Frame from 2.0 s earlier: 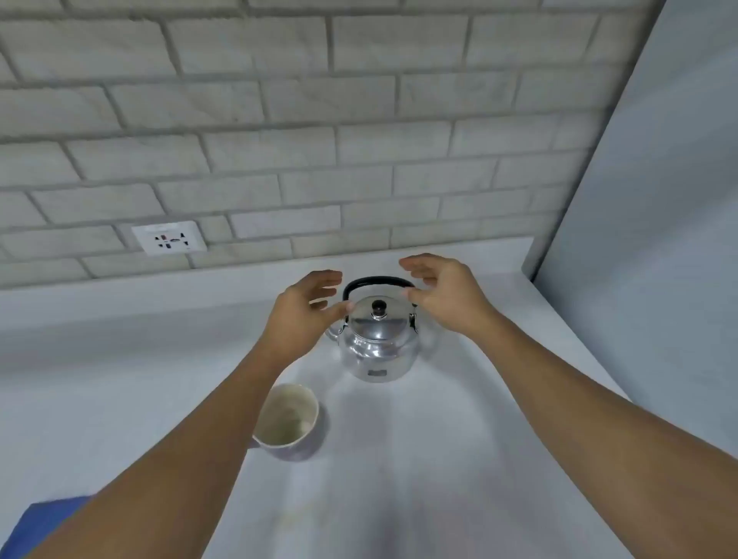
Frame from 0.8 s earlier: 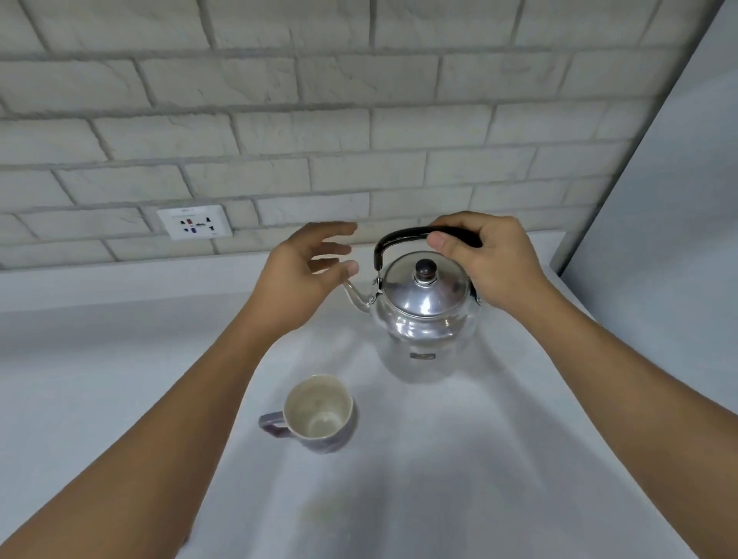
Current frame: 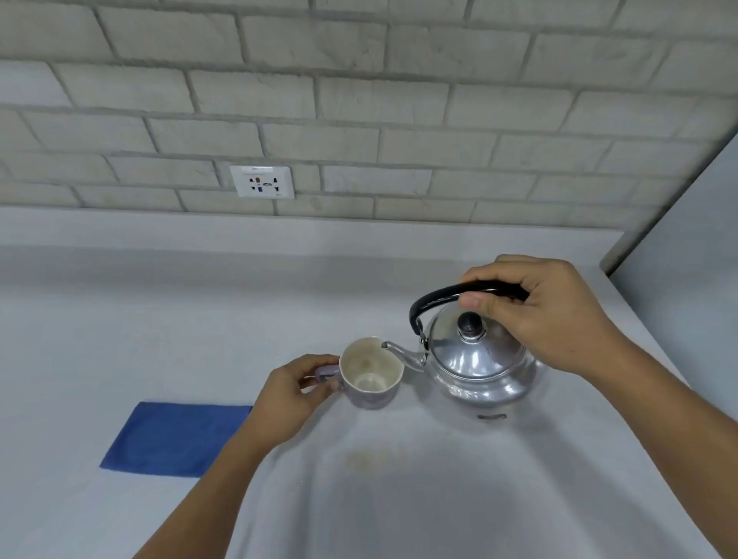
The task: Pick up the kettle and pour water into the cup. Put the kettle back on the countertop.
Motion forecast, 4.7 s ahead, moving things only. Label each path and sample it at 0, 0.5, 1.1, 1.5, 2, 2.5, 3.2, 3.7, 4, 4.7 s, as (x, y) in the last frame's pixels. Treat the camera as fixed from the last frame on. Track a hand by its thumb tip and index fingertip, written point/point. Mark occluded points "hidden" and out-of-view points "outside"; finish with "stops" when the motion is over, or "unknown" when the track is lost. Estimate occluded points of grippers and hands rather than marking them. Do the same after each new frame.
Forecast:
silver kettle with black handle: (479, 361) (485, 365) (486, 361) (488, 355) (490, 349) (490, 343) (485, 362) (494, 358) (490, 324) (465, 315)
left hand: (335, 382)/(343, 361) (328, 377)/(337, 364) (327, 377)/(335, 365) (326, 377)/(336, 364) (326, 377)/(336, 365) (326, 377)/(337, 365) (327, 376)/(338, 365) (367, 321)/(369, 306) (442, 288)/(447, 263) (438, 274)/(444, 259)
right hand: (463, 300)/(458, 288) (440, 316)/(434, 311) (433, 313)/(427, 313) (426, 305)/(422, 305) (417, 304)/(416, 300) (407, 302)/(411, 298) (458, 305)/(455, 295) (492, 303)/(492, 292) (501, 268)/(504, 259) (490, 262)/(483, 256)

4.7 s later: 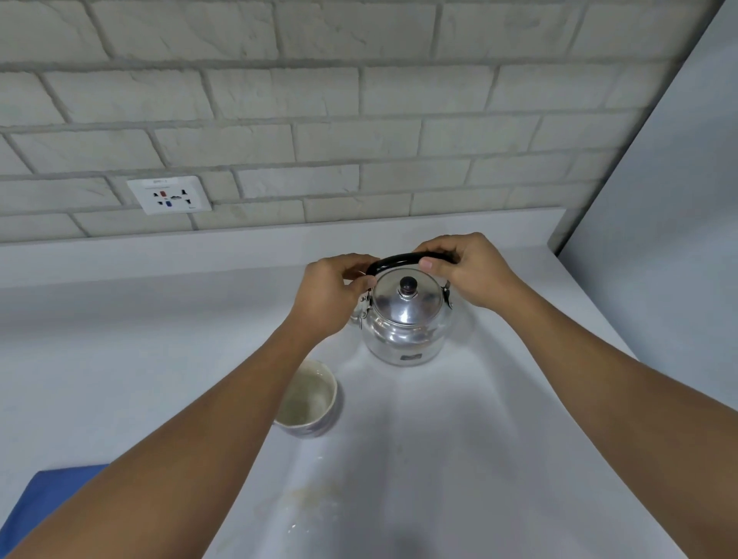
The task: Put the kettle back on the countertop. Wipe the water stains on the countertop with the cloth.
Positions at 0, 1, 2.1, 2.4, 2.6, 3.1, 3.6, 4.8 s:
blue cloth: (48, 498) (48, 498) (48, 498) (62, 531) (61, 529) outside outside (354, 524)
left hand: (368, 280)/(374, 263) (366, 278)/(366, 254) (79, 493)/(92, 462) (51, 501)/(68, 463) (53, 500)/(68, 472) (37, 512)/(39, 516) (250, 558)/(253, 558) (218, 544)/(222, 478)
right hand: (422, 262)/(413, 256) (420, 263)/(412, 239) (138, 498)/(161, 445) (144, 485)/(176, 433) (154, 482)/(169, 470) (158, 494)/(153, 500) (362, 512)/(346, 510) (345, 514)/(369, 460)

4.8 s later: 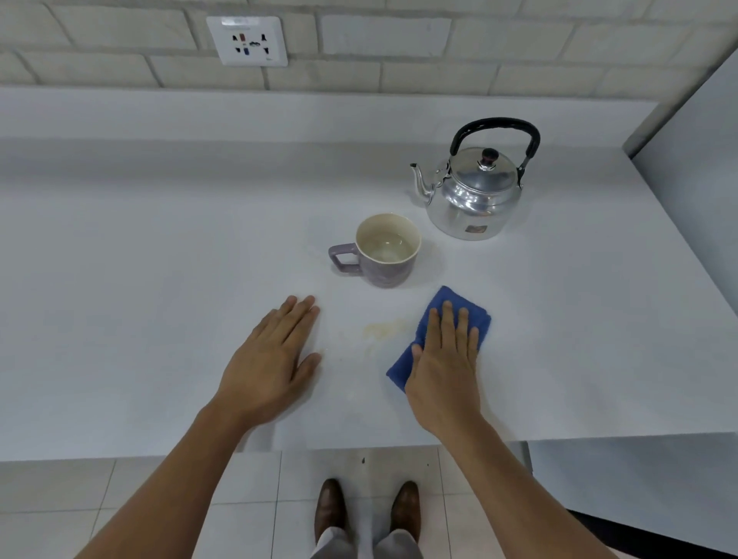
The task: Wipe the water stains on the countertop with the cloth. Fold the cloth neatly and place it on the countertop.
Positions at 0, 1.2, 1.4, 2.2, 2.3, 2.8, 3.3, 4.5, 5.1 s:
blue cloth: (441, 337) (486, 356) (445, 328) (382, 340) (354, 344) (385, 341) (322, 396) (445, 362) (382, 342)
left hand: (314, 351)/(312, 307) (288, 358)/(284, 312) (284, 359)/(281, 312) (284, 359)/(280, 312) (284, 360)/(280, 311) (282, 357)/(280, 312) (278, 358)/(272, 309) (450, 412)/(456, 389) (323, 373)/(339, 362)
right hand: (417, 344)/(440, 307) (478, 370)/(478, 328) (430, 336)/(444, 299) (369, 354)/(371, 312) (343, 359)/(341, 317) (385, 360)/(373, 322) (331, 430)/(302, 394) (430, 320)/(425, 310) (420, 310)/(420, 307)

